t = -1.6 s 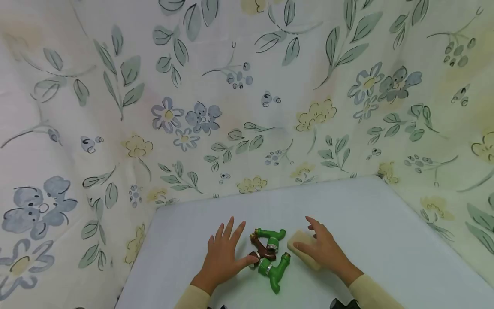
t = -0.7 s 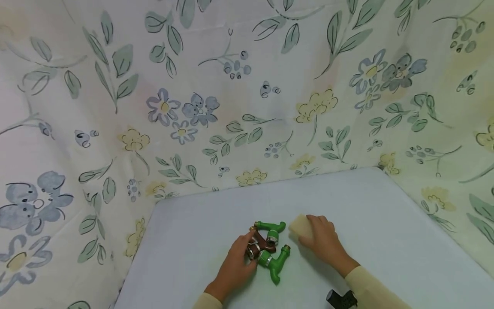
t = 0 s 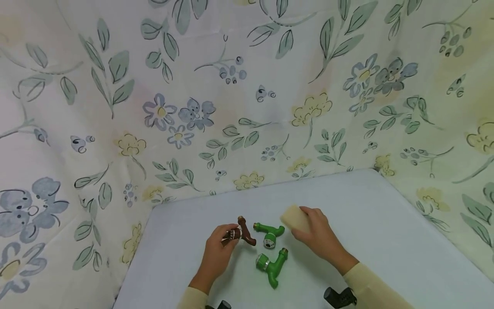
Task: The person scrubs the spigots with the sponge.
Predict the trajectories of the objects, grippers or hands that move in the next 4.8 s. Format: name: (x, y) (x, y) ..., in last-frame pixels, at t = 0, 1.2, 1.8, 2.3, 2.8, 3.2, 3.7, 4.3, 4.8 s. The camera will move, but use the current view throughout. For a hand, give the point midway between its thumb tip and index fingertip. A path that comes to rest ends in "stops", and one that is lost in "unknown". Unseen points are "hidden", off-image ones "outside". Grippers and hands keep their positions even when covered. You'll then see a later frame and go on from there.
brown spigot: (242, 233) (255, 226) (261, 230) (251, 222) (251, 223) (254, 227) (261, 231) (252, 224) (253, 225)
pale yellow sponge: (296, 220) (272, 222) (277, 216) (270, 228) (271, 228) (273, 224) (277, 219) (271, 232) (272, 230)
left hand: (237, 234) (251, 225) (252, 226) (248, 223) (249, 224) (251, 228) stops
right hand: (297, 219) (271, 222) (276, 216) (268, 230) (269, 229) (272, 224) (276, 219) (270, 233) (271, 230)

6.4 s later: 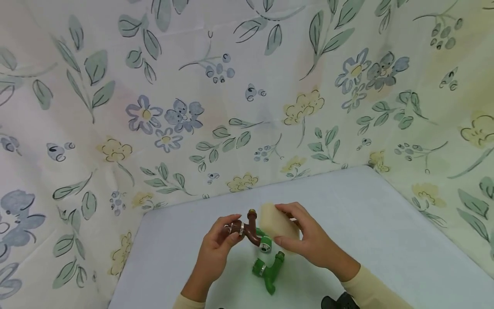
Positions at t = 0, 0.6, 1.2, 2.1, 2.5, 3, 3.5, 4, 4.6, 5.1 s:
brown spigot: (246, 229) (248, 231) (258, 234) (250, 230) (254, 230) (256, 234) (258, 235) (256, 234) (252, 231) (255, 233)
pale yellow sponge: (277, 225) (271, 233) (281, 222) (273, 236) (276, 234) (279, 231) (280, 230) (277, 234) (273, 238) (276, 234)
left hand: (237, 226) (243, 235) (247, 238) (243, 232) (245, 234) stops
right hand: (275, 224) (269, 230) (278, 219) (270, 231) (273, 230) (275, 225) (276, 225) (274, 229) stops

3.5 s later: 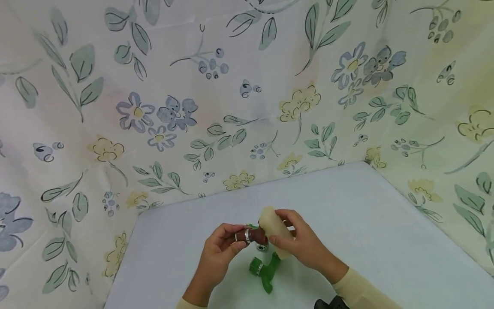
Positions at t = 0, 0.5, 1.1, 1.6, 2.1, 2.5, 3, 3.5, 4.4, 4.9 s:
pale yellow sponge: (276, 229) (273, 233) (270, 238) (272, 234) (279, 228) (273, 233) (270, 237) (262, 234) (274, 225) (267, 231)
left hand: (242, 238) (241, 236) (239, 234) (240, 236) (242, 237) (241, 235) (240, 234) (254, 244) (255, 250) (252, 246)
right hand: (272, 224) (270, 229) (267, 233) (269, 230) (275, 223) (270, 228) (268, 232) (259, 231) (270, 220) (264, 226)

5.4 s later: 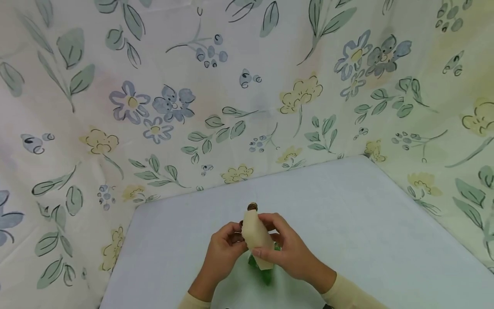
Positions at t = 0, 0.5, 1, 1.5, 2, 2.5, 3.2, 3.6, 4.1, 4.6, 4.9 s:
brown spigot: (242, 227) (247, 230) (253, 231) (250, 231) (243, 227) (247, 230) (252, 230) (243, 225) (240, 219) stops
pale yellow sponge: (258, 238) (263, 230) (272, 221) (267, 228) (259, 239) (263, 230) (270, 225) (259, 238) (263, 237) (260, 240) (265, 236)
left hand: (250, 239) (252, 242) (254, 245) (253, 243) (249, 241) (251, 243) (253, 242) (249, 240) (244, 229) (247, 231) (248, 232)
right hand: (255, 234) (260, 226) (268, 215) (264, 222) (256, 234) (261, 226) (267, 220) (256, 234) (260, 232) (257, 235) (261, 227)

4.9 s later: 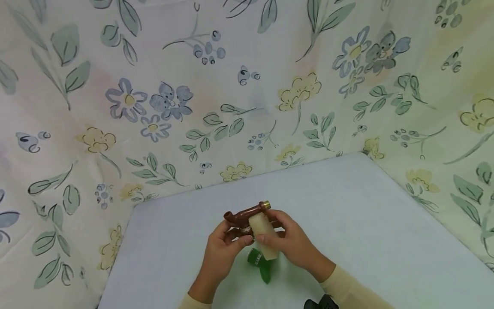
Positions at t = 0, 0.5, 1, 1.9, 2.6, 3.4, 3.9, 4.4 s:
right hand: (260, 225) (262, 224) (257, 232) (259, 228) (255, 234) (259, 229) (257, 234) (256, 231)

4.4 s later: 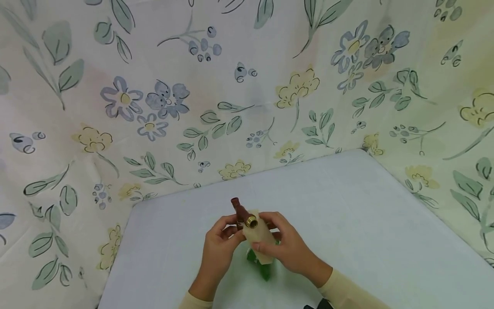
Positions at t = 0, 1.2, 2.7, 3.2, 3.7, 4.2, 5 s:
brown spigot: (242, 215) (236, 216) (239, 212) (240, 218) (231, 218) stops
pale yellow sponge: (259, 238) (257, 237) (257, 236) (260, 233) (253, 238) (255, 227) (257, 231)
left hand: (244, 226) (244, 223) (240, 224) (241, 221) (233, 219) stops

